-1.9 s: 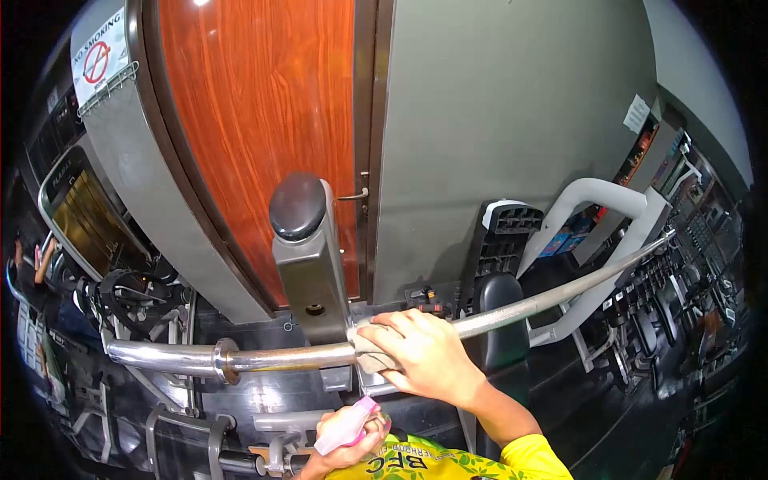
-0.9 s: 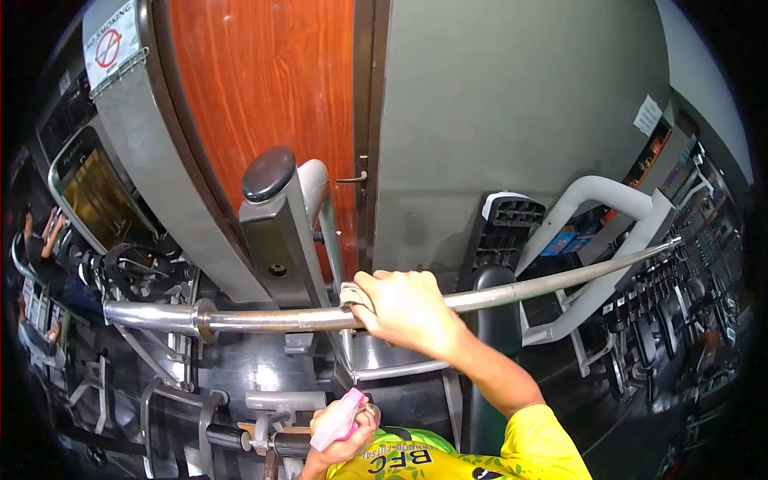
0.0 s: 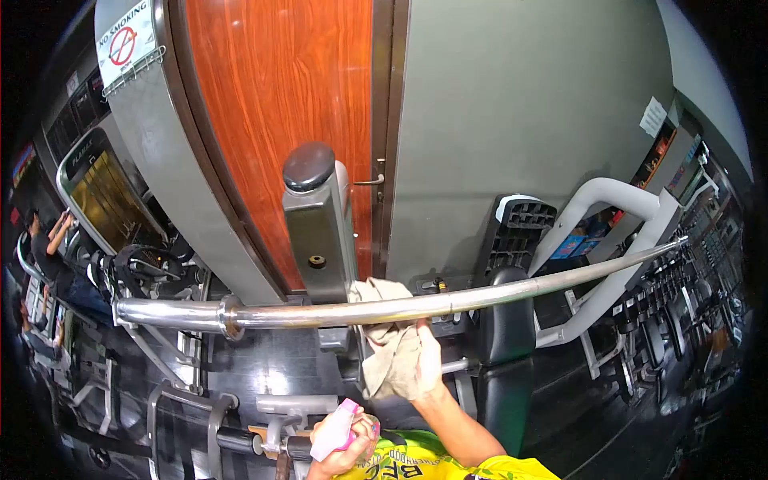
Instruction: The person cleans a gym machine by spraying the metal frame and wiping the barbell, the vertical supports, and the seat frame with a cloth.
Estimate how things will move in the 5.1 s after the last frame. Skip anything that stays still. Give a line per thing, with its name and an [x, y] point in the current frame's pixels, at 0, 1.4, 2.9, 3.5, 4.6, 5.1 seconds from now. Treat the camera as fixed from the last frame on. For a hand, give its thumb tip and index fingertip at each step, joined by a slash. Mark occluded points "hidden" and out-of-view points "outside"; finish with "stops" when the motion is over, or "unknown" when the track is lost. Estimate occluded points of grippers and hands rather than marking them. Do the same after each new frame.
beige cloth: [389, 341] [418, 302] [486, 303] [486, 330] [421, 283] [423, 292]
left hand: [365, 437]/[355, 410] [353, 438]/[352, 426] [363, 447]/[364, 423] [362, 455]/[366, 431] [357, 443]/[358, 418] [366, 437]/[368, 412]
right hand: [424, 311]/[388, 295] [415, 331]/[411, 307] [474, 337]/[477, 305] [507, 328]/[503, 313] [434, 287]/[430, 274] [435, 323]/[426, 306]

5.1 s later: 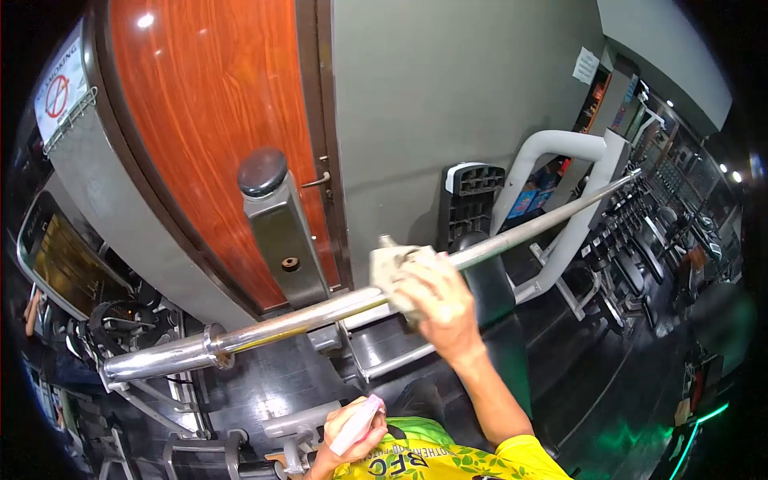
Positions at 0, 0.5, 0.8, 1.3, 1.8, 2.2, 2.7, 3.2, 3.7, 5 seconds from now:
beige cloth: [398, 271] [388, 283] [472, 249] [401, 333] [374, 319] [412, 346] [401, 271] [408, 275] [424, 253] [435, 265]
clear spray bottle with pink trigger head: [359, 425] [354, 416] [354, 411] [361, 403] [346, 406] [328, 407] [332, 408] [343, 406] [351, 414] [366, 406]
left hand: [384, 429]/[379, 404] [381, 425]/[376, 401] [383, 421]/[377, 396] [389, 412]/[386, 387] [373, 416]/[366, 392] [357, 414]/[349, 394] [359, 415]/[351, 396] [372, 415]/[359, 389] [377, 423]/[371, 398] [391, 427]/[377, 382]
right hand: [418, 299]/[405, 283] [401, 329]/[379, 306] [483, 283]/[473, 254] [428, 314]/[424, 303] [388, 312]/[382, 296] [438, 316]/[417, 306] [405, 280]/[398, 257] [416, 313]/[403, 289] [450, 260]/[452, 230] [454, 282]/[444, 258]

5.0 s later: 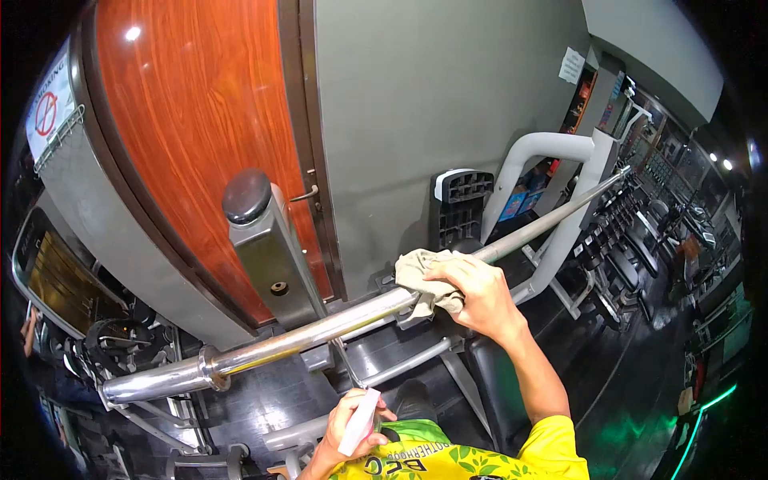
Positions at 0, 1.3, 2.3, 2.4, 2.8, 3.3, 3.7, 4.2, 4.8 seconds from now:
beige cloth: [425, 280] [448, 204] [448, 232] [449, 233] [445, 220] [332, 170] [296, 282] [334, 123] [315, 298]
clear spray bottle with pink trigger head: [362, 421] [358, 330] [383, 339] [381, 336] [374, 337] [387, 344] [393, 352] [396, 347] [400, 349]
left hand: [389, 440]/[372, 397] [374, 320]/[338, 297] [398, 320]/[381, 321] [396, 317]/[380, 317] [387, 320]/[372, 319] [406, 322]/[383, 317] [410, 333]/[386, 325] [412, 324]/[390, 318] [407, 325]/[381, 330]
right hand: [445, 295]/[433, 273] [459, 207]/[437, 194] [464, 226]/[437, 222] [465, 227]/[437, 223] [455, 213]/[429, 209] [348, 165]/[325, 154] [321, 287]/[306, 293] [342, 133]/[326, 94] [339, 299]/[331, 305]

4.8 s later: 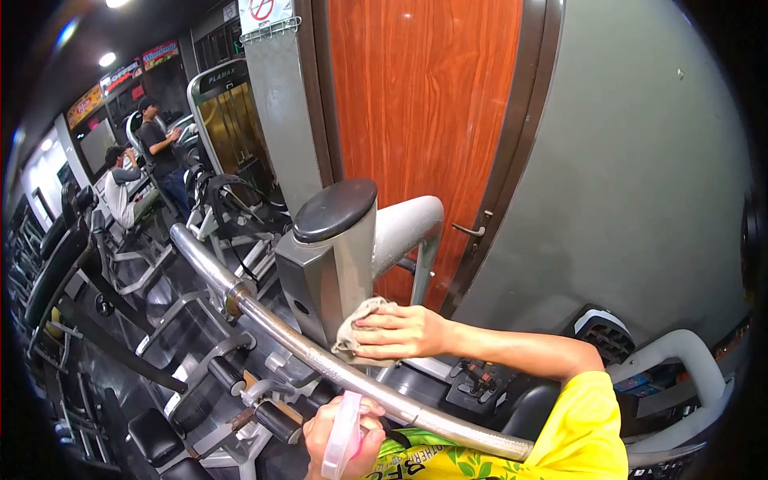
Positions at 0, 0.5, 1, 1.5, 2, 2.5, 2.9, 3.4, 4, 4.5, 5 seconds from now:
beige cloth: [359, 330] [413, 174] [328, 237] [360, 261] [435, 269] [416, 209] [438, 205] [401, 212] [381, 248] [403, 228] [432, 238]
clear spray bottle with pink trigger head: [346, 434] [307, 428] [370, 362] [348, 360] [368, 345] [387, 353] stops
left hand: [376, 428]/[354, 409] [328, 439]/[293, 384] [418, 342]/[372, 312] [388, 340]/[337, 315] [410, 342]/[374, 312] [426, 354]/[397, 326] [428, 353]/[397, 328] [429, 360]/[402, 331] [425, 359]/[392, 330] [432, 361]/[397, 333] [436, 358]/[395, 337]
right hand: [378, 349]/[361, 348] [404, 205]/[396, 141] [356, 244]/[315, 226] [366, 303]/[354, 273] [424, 308]/[427, 263] [433, 219]/[405, 196] [442, 205]/[428, 188] [430, 247]/[394, 215] [403, 299]/[377, 249] [403, 281]/[395, 241] [420, 243]/[434, 221]

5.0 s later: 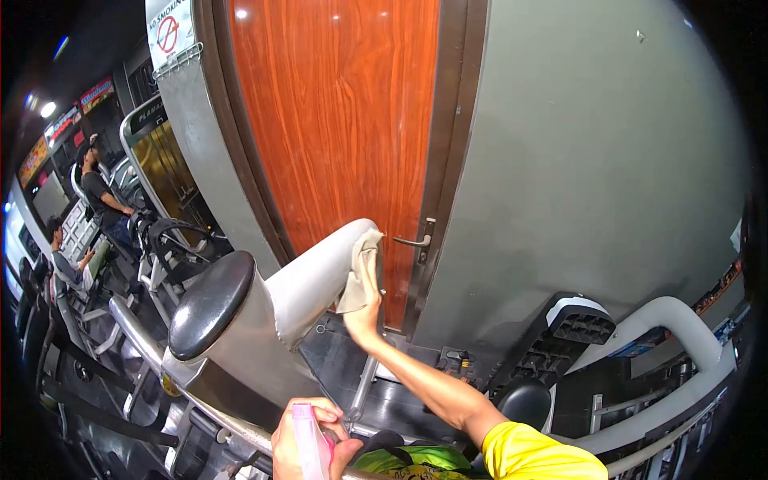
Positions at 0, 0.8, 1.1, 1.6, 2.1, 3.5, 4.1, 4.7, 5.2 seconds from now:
beige cloth: [362, 272] [313, 280] [322, 282] [375, 271] [349, 257] [299, 294] [378, 251] [365, 262] [311, 311]
clear spray bottle with pink trigger head: [312, 442] [321, 441] [317, 440] [312, 438] [314, 438] [323, 438] [332, 444] stops
left hand: [365, 439]/[320, 416] [368, 438]/[327, 416] [352, 433]/[338, 416] [360, 441]/[325, 420] [357, 437]/[323, 416] [353, 438]/[339, 421] [366, 440]/[338, 423] [366, 437]/[336, 424] [363, 435]/[341, 420]
right hand: [350, 280]/[361, 253] [332, 319]/[303, 286] [339, 307]/[320, 288] [382, 264]/[382, 249] [362, 287]/[343, 273] [329, 315]/[309, 303] [383, 265]/[375, 239] [367, 289]/[358, 263] [319, 335]/[315, 338]

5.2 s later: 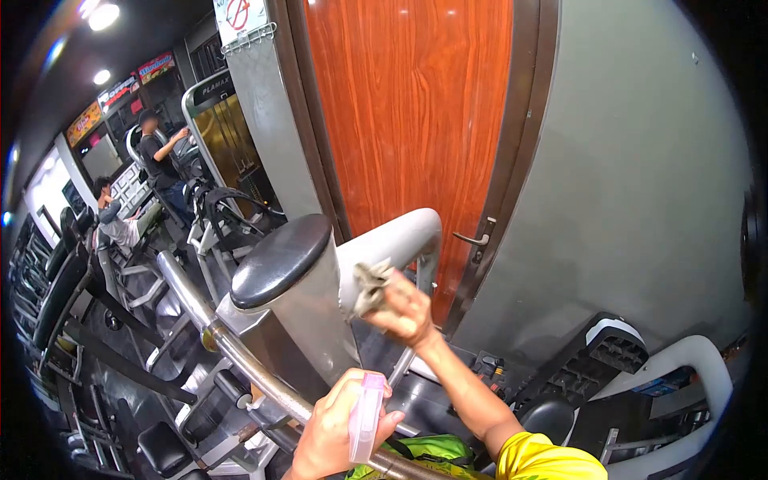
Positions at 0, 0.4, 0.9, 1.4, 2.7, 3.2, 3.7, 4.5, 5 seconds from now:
beige cloth: [370, 288] [416, 233] [441, 222] [402, 213] [377, 328] [414, 307] [327, 348] [386, 379] [352, 342]
clear spray bottle with pink trigger head: [367, 416] [368, 418] [359, 419] [350, 416] [355, 407] outside outside outside [292, 479]
left hand: [402, 415]/[385, 396] [404, 418]/[385, 396] [401, 419]/[379, 397] [397, 417]/[367, 390] [388, 402]/[379, 386] outside/[230, 419] outside/[210, 465] outside outside/[303, 463]
right hand: [373, 314]/[369, 315] [419, 276]/[404, 239] [442, 232]/[435, 213] [421, 260]/[399, 232] [378, 310]/[365, 308] [425, 303]/[420, 262] [321, 356]/[326, 307] [372, 404]/[393, 387] [334, 373]/[327, 361]

